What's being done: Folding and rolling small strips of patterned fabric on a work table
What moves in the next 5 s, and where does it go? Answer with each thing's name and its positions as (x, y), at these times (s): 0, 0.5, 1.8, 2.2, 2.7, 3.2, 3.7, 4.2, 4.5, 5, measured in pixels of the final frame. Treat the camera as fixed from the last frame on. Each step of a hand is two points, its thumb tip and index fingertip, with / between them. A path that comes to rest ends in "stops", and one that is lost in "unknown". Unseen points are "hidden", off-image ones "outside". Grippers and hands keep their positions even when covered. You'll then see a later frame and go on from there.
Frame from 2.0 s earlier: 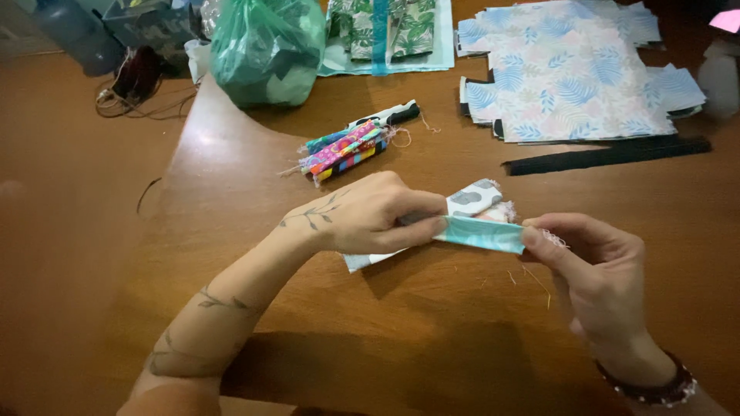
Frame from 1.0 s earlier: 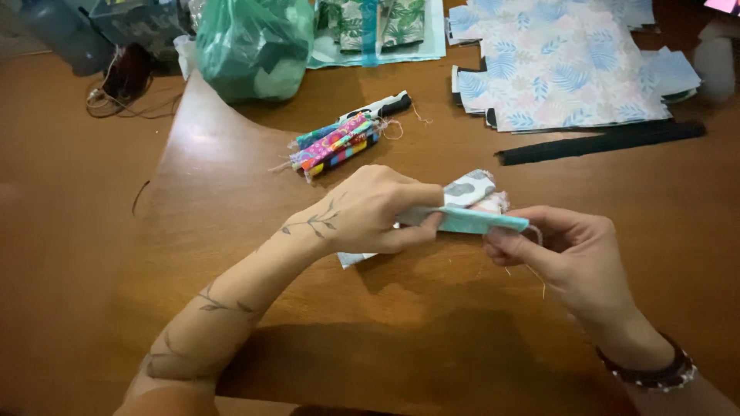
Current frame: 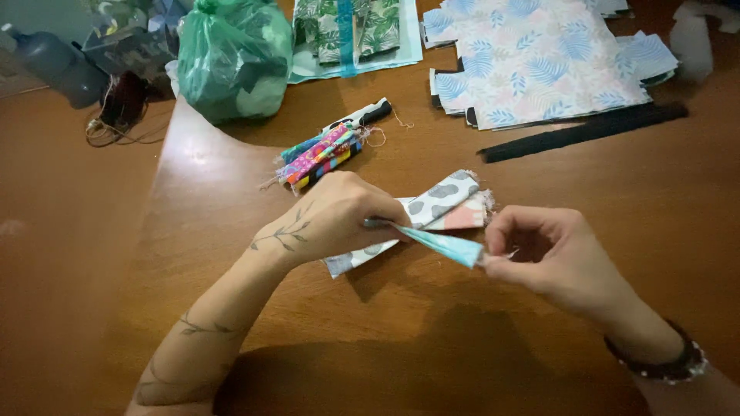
teal fabric tube: (423, 238) (445, 241) (305, 109) (305, 109) (305, 109) (305, 109) (307, 114) (291, 134) (246, 153) (248, 151)
bunch of short colorful fabric tubes: (324, 155) (324, 155) (331, 140) (334, 147) (307, 169) (315, 159) (323, 156) (313, 162) (269, 181) (252, 187)
cow-print fabric tube: (414, 216) (414, 216) (414, 216) (414, 216) (414, 216) (414, 216) (414, 216) (414, 216) (414, 216) (439, 216)
left hand: (405, 235)/(405, 237) (432, 256)/(419, 244) (346, 151)/(337, 111) (341, 166)/(337, 128) (204, 156)/(228, 144) (264, 130)/(264, 115) (360, 178)/(324, 116) (339, 178)/(312, 128) (299, 198)/(269, 147) (460, 230)/(434, 203)
right hand: (479, 266)/(498, 260) (463, 248)/(461, 230) (462, 228)/(458, 214) (458, 237)/(451, 228) (383, 88)/(396, 88) (325, 103)/(338, 97) (357, 113)/(338, 99) (392, 142)/(363, 119) (462, 206)/(439, 179) (491, 199)/(492, 188)

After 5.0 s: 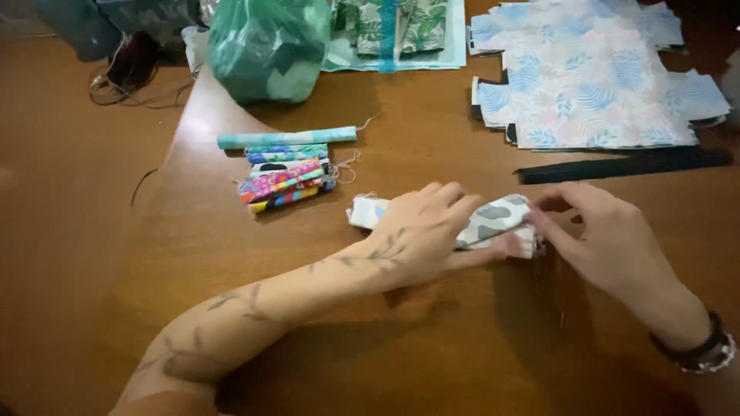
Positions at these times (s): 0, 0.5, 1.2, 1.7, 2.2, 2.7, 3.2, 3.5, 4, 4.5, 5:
cow-print fabric tube: (472, 229) (469, 219) (394, 336) (427, 322) (437, 314) (411, 390) (407, 364) (412, 355) (466, 314) (398, 356) (386, 353)
left hand: (506, 253)/(474, 217) (490, 237)/(491, 195) (440, 341)/(462, 303) (435, 333)/(457, 321) (442, 315)/(464, 309) (440, 358)/(464, 340) (451, 346)/(453, 356) (444, 355)/(436, 361) (398, 363)/(405, 351) (441, 315)/(477, 298) (444, 311)/(459, 280)
right hand: (533, 220)/(534, 208) (537, 236)/(542, 213) (492, 327)/(498, 306) (476, 372)/(463, 331) (441, 352)/(422, 312) (466, 355)/(450, 353) (470, 341)/(455, 342) (487, 326)/(484, 331) (548, 261)/(535, 248) (475, 306)/(463, 294) (476, 303)/(485, 294)

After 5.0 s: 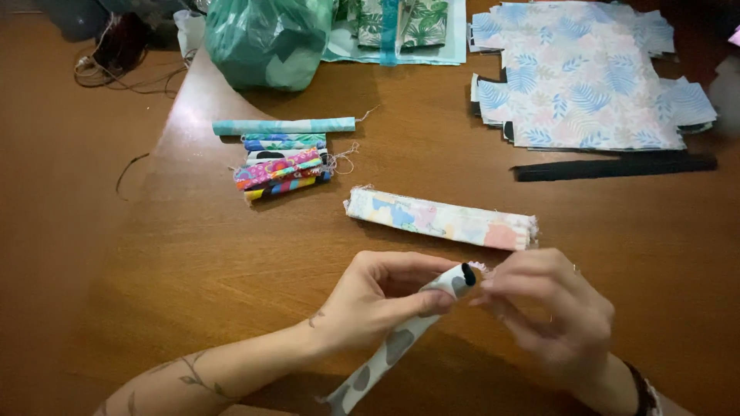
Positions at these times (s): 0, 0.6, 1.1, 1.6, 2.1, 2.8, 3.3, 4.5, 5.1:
cow-print fabric tube: (401, 339) (414, 352) (425, 364) (429, 385) (420, 397) (416, 404) (405, 385) (429, 409) (443, 409)
left hand: (449, 304)/(463, 275) (456, 313)/(468, 275) (449, 299)/(476, 289) (465, 335)/(469, 321) (450, 328)/(457, 352) (461, 371)/(455, 370) (469, 334)/(469, 355) (462, 374)/(459, 368) (458, 358)/(465, 362)
right hand: (480, 297)/(489, 288) (471, 301)/(473, 279) (474, 310)/(476, 308) (472, 338)/(476, 336) (477, 355)/(475, 357) (462, 383)/(467, 368) (480, 340)/(477, 330) (464, 369)/(473, 369) (494, 356)/(538, 366)

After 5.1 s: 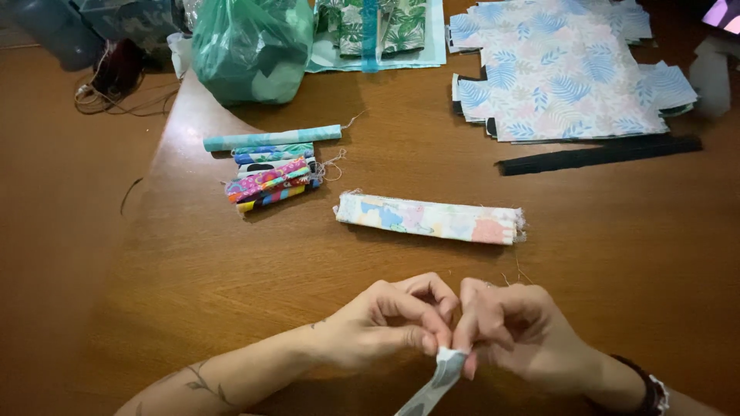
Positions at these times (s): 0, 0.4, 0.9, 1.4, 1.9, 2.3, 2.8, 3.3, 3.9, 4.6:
cow-print fabric tube: (424, 396) (422, 392) (385, 350) (332, 271) (361, 253) (355, 233) (370, 255) (357, 243) (346, 234) (365, 245)
left hand: (438, 346)/(446, 350) (438, 345)/(438, 342) (431, 289)/(463, 287) (430, 294)/(420, 285) (454, 276)/(457, 271) (465, 241)/(425, 267) (458, 288)/(441, 302) (440, 258)/(447, 250) (434, 258)/(427, 254) (426, 266)/(426, 286)
right hand: (470, 342)/(515, 349) (457, 372)/(484, 328) (472, 300)/(526, 306) (456, 331)/(448, 321) (463, 384)/(457, 349) (508, 325)/(455, 267) (504, 376)/(452, 321) (486, 349)/(458, 225) (476, 321)/(466, 210) (519, 348)/(432, 239)

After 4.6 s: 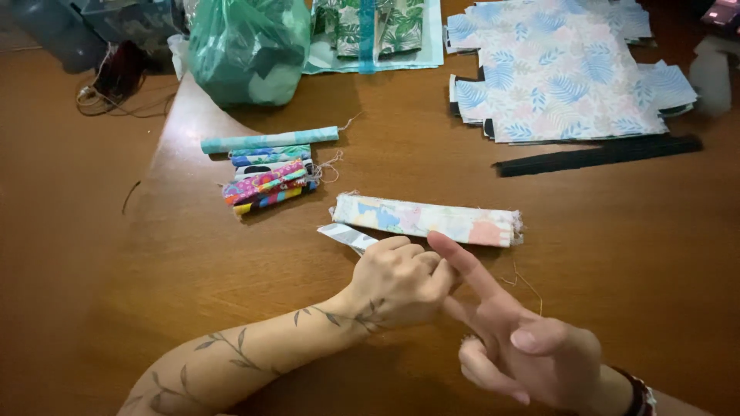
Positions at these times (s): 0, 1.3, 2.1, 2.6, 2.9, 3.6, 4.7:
cow-print fabric tube: (364, 245) (370, 242) (348, 234) (357, 226) (361, 240) (437, 256) (448, 257)
left hand: (425, 265)/(425, 286) (437, 256)/(435, 278) (447, 233)/(420, 258) (432, 239)/(419, 264) (433, 270)/(428, 283) (453, 231)/(424, 246) (456, 234)/(430, 243)
right hand: (518, 349)/(431, 239) (516, 343)/(441, 228) (498, 318)/(457, 212) (464, 348)/(446, 238) (471, 365)/(434, 238) (463, 316)/(462, 200) (454, 316)/(465, 199)

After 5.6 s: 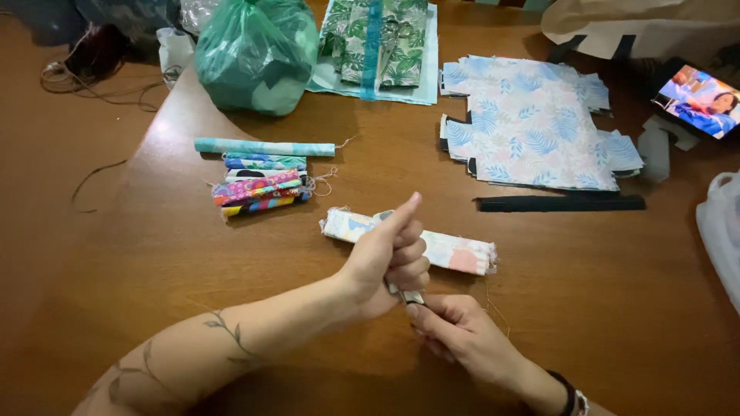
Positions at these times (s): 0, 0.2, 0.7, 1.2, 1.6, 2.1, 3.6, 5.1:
cow-print fabric tube: (405, 291) (390, 266) (409, 253) (502, 253) (512, 241) (532, 236) (530, 227) (513, 231)
left hand: (417, 193)/(390, 244) (384, 165)/(355, 202) (410, 180)/(404, 177) (451, 275)/(461, 252) (446, 244)/(452, 231) (434, 222)/(432, 216) (437, 236)/(442, 234) (410, 220)/(413, 217)
right hand: (411, 308)/(428, 338) (413, 317)/(445, 348) (447, 318)/(489, 339) (488, 271)/(480, 245) (513, 247)/(526, 248) (537, 240)/(550, 250) (540, 226)/(538, 233) (525, 233)/(527, 238)

